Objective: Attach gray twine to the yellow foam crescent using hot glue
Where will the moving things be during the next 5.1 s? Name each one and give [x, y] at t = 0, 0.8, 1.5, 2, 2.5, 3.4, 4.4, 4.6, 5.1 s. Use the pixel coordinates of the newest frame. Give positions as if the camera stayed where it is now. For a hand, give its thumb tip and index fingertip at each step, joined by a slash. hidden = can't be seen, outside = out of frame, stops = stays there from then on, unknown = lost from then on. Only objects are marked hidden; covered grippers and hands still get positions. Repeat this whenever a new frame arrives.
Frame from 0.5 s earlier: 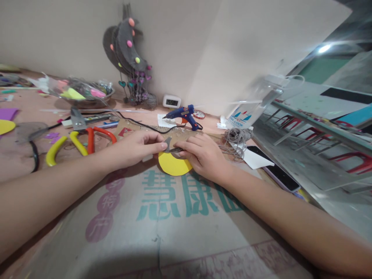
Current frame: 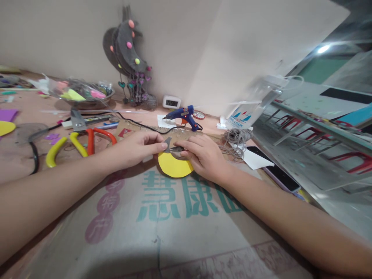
yellow foam crescent with gray backing: [174, 167] [173, 167] [174, 167] [173, 168] [174, 167] [172, 165] [174, 161] [176, 158] [177, 167]
small metal thread snips: [177, 150] [176, 151] [177, 150] [175, 151] [176, 151] [187, 158] [200, 138] [203, 131] [192, 146]
left hand: [169, 146]/[165, 150] [169, 147]/[163, 153] [169, 147]/[164, 152] [168, 148]/[163, 153] [169, 146]/[163, 152] [170, 149]/[165, 152] [167, 141]/[166, 142] [167, 140]/[166, 139] [170, 147]/[172, 140]
right hand: [181, 152]/[176, 145] [179, 154]/[174, 146] [180, 154]/[176, 145] [178, 155]/[174, 148] [179, 153]/[175, 148] [187, 160]/[182, 159] [191, 138]/[188, 142] [195, 132]/[189, 138] [181, 146]/[176, 145]

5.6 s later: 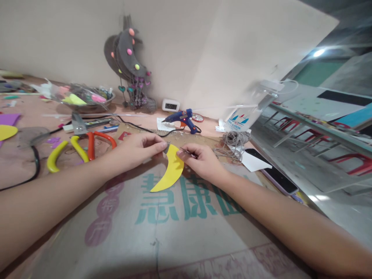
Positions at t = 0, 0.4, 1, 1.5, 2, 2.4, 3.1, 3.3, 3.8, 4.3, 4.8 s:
yellow foam crescent with gray backing: [173, 170] [172, 167] [170, 169] [172, 167] [172, 175] [173, 174] [162, 149] [163, 155] [181, 171] [179, 189] [173, 179]
small metal thread snips: [189, 153] [189, 152] [188, 154] [191, 145] [195, 136] [214, 131] [219, 148] [221, 154] stops
left hand: [168, 145]/[165, 151] [167, 143]/[163, 153] [165, 141]/[161, 153] [167, 144]/[161, 153] [168, 149]/[164, 157] [168, 149]/[164, 157] [155, 128]/[153, 140] [160, 132]/[152, 142] [176, 142]/[168, 152] [176, 160]/[173, 166] [175, 158]/[170, 162]
right hand: [177, 153]/[180, 162] [178, 152]/[181, 161] [177, 153]/[182, 162] [181, 146]/[182, 148] [195, 140]/[187, 125] [207, 128]/[202, 133] [195, 160]/[182, 151] [196, 194]/[169, 185] [201, 155]/[196, 159] [185, 169]/[180, 162] [193, 162]/[190, 163]

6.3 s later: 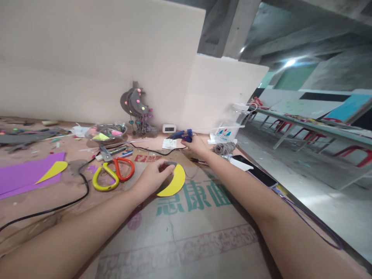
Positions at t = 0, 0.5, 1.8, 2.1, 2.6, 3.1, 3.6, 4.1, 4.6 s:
blue hot glue gun: [183, 136] [206, 151] [201, 166] [200, 166] [200, 166] [200, 166] [200, 165] [205, 151] [182, 136]
right hand: [182, 142]/[184, 141] [200, 157]/[199, 162] [195, 170]/[199, 171] [194, 171]/[199, 171] [193, 171]/[197, 170] [193, 171]/[197, 170] [194, 170]/[195, 169] [204, 155]/[199, 162] [183, 140]/[185, 139]

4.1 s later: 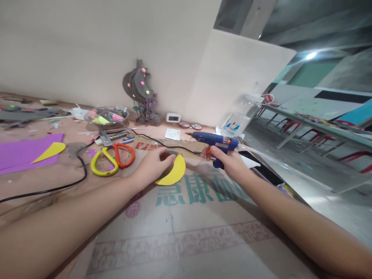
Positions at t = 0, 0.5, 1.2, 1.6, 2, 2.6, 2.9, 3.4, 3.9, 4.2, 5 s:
yellow foam crescent with gray backing: [176, 172] [178, 173] [178, 172] [177, 172] [177, 175] [181, 179] [182, 174] [179, 160] [184, 149] [188, 143] [183, 139]
blue hot glue gun: [216, 141] [188, 125] stops
left hand: [176, 157]/[174, 159] [176, 157]/[174, 160] [177, 157]/[175, 160] [177, 156]/[175, 159] [178, 158]/[174, 162] [181, 164]/[178, 168] [180, 160]/[177, 164] [175, 149]/[172, 147] [173, 148]/[172, 155] [173, 147]/[172, 154] [169, 144]/[167, 152]
right hand: [212, 147]/[204, 154] [188, 130]/[190, 130] [193, 142]/[192, 135] [183, 156]/[177, 148] [185, 155]/[185, 158] [185, 154]/[184, 156] [190, 147]/[186, 142] [185, 155]/[186, 156] [187, 160]/[187, 160] [192, 150]/[197, 145] [198, 142]/[196, 139]

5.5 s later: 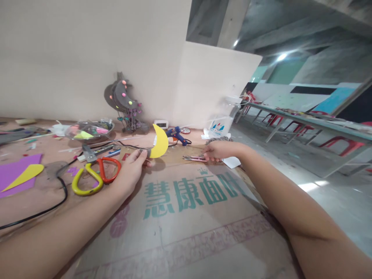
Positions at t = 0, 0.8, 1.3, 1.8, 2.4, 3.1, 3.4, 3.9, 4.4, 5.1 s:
yellow foam crescent with gray backing: [161, 143] [168, 146] [174, 154] [177, 156] [177, 156] [170, 150] [171, 155] [173, 159] stops
blue hot glue gun: [174, 133] [174, 133] [174, 133] [170, 133] [174, 129] [197, 134] [189, 159] [182, 172] [180, 174] [180, 174]
short piece of gray twine: [206, 161] [203, 161] [191, 193] stops
left hand: [151, 149]/[150, 155] [154, 152]/[154, 160] [159, 156]/[155, 167] [161, 159]/[158, 167] [161, 159]/[157, 168] [156, 153]/[156, 164] [157, 155]/[155, 164] [159, 159]/[154, 168] stops
right hand: [206, 158]/[209, 162] [193, 138]/[194, 145] [188, 149]/[185, 139] [175, 140]/[177, 135] [179, 137]/[179, 133] [195, 141]/[195, 140] [190, 165]/[190, 167] [182, 176]/[186, 174] [181, 179]/[182, 172] [181, 179]/[182, 173]

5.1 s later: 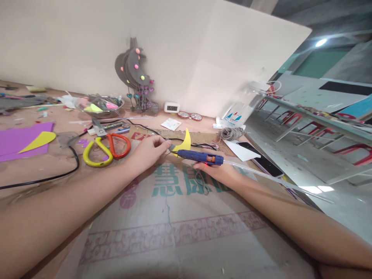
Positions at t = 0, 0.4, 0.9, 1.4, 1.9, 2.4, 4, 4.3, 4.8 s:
right hand: [192, 164]/[193, 158] [192, 164]/[193, 159] [193, 163]/[193, 156] [194, 162]/[197, 160] [194, 160]/[199, 160] [193, 161]/[198, 159] [195, 160]/[199, 160] stops

